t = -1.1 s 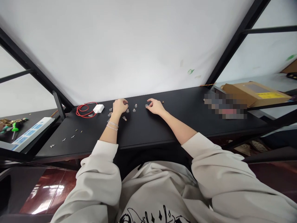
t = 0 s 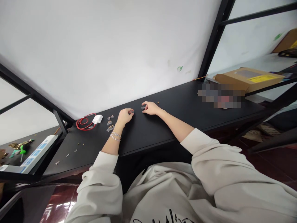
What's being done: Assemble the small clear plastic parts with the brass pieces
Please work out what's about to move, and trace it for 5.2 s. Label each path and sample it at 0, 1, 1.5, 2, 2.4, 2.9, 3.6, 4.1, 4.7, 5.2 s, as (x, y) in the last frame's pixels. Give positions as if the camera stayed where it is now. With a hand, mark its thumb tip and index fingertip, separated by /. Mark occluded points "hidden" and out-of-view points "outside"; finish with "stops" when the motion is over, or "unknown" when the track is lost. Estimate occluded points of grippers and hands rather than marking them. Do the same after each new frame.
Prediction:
clear plastic part: (132, 111) (132, 110) (136, 108) stops
small brass piece: hidden hidden hidden hidden hidden hidden (141, 107) (140, 107) (155, 96) (159, 101)
left hand: (132, 114)/(134, 111) (132, 111)/(134, 109) (135, 112)/(137, 107) (139, 113)/(138, 105) (138, 112)/(138, 112) (139, 112)/(138, 112) (136, 112)/(137, 110) stops
right hand: (143, 112)/(142, 106) (143, 112)/(142, 106) (139, 108)/(139, 107) (139, 108)/(139, 108) (139, 109)/(139, 110) (139, 109)/(140, 110) (140, 107)/(141, 108) (139, 107)/(141, 108) (155, 97)/(156, 95) (158, 101)/(159, 99)

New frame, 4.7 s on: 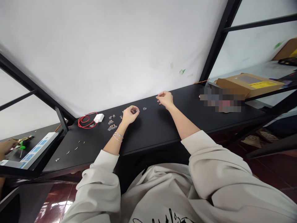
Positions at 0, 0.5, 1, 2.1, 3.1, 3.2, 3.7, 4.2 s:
clear plastic part: (138, 111) (138, 111) (138, 111) (139, 110) (139, 109) (139, 109) (140, 109) (141, 105)
small brass piece: (157, 97) (161, 103) hidden (161, 104) stops

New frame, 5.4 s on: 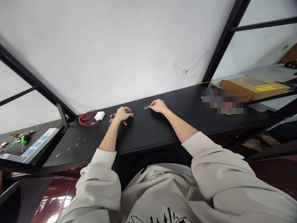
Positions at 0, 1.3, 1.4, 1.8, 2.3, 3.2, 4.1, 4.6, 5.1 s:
clear plastic part: (132, 115) (138, 112) (139, 111) (139, 110) (140, 110) (140, 112) (139, 114) (136, 111) (135, 110)
left hand: (132, 114)/(131, 112) (140, 110)/(137, 109) (139, 107)/(137, 109) (139, 110)/(138, 111) (141, 111)/(139, 112) (141, 114)/(139, 114) (139, 115)/(138, 116) (136, 113)/(135, 113) (135, 111)/(134, 112)
right hand: (149, 107)/(150, 107) (138, 113)/(139, 112) (138, 113)/(139, 111) (139, 112)/(140, 110) (139, 112)/(139, 111) (139, 112)/(139, 112) (144, 109)/(145, 112) (128, 137)/(127, 131) (134, 127)/(134, 126)

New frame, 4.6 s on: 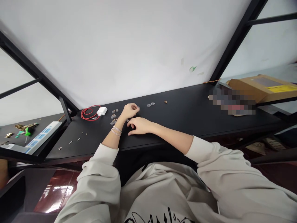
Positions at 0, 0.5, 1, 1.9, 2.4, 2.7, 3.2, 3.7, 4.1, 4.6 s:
small brass piece: (138, 123) (135, 123) (138, 117) (164, 93) (167, 100) stops
left hand: (138, 110)/(137, 110) (137, 108)/(136, 109) (137, 109)/(136, 109) (139, 110)/(138, 109) (139, 110)/(139, 109) (139, 111)/(140, 109) (139, 110)/(140, 108) (140, 110)/(142, 108) stops
right hand: (129, 134)/(129, 128) (135, 124)/(136, 123) (138, 118)/(139, 118) (164, 94)/(164, 94) (167, 100)/(168, 99) (166, 101)/(167, 100) (166, 96)/(167, 97) (141, 111)/(141, 111) stops

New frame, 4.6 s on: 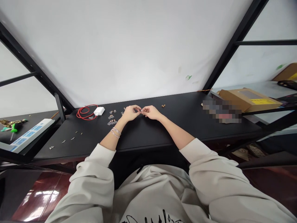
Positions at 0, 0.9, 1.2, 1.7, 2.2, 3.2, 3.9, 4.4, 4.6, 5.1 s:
clear plastic part: (141, 111) (142, 111) (142, 111) (142, 111) (141, 111) (142, 111) (142, 110) (148, 103) (157, 100) (154, 106)
left hand: (140, 112)/(141, 110) (141, 112)/(142, 109) (140, 112)/(142, 109) (141, 111)/(141, 110) (140, 110)/(139, 110) (140, 111)/(140, 110) (139, 112)/(140, 110) (141, 114)/(142, 112) (140, 113)/(140, 111) (128, 108)/(128, 108)
right hand: (141, 113)/(141, 113) (141, 112)/(142, 114) (142, 112)/(142, 114) (141, 112)/(142, 114) (142, 112)/(142, 114) (143, 112)/(143, 114) (142, 111)/(143, 113) (150, 102)/(149, 104) (159, 99)/(158, 100) (154, 105)/(154, 106)

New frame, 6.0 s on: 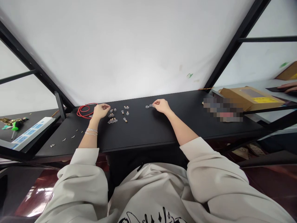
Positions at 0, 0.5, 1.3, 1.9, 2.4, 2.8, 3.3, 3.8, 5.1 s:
clear plastic part with brass insert: (116, 120) (116, 120) (116, 120) (116, 120) (116, 120) (116, 120) (116, 120) (116, 120) (123, 122)
left hand: (110, 109)/(110, 108) (112, 109)/(113, 108) (115, 117)/(113, 116) (115, 122)/(113, 118) (116, 121)/(114, 120) (116, 121)/(114, 118) (116, 123)/(114, 119) (116, 123)/(115, 119) (124, 122)/(122, 123)

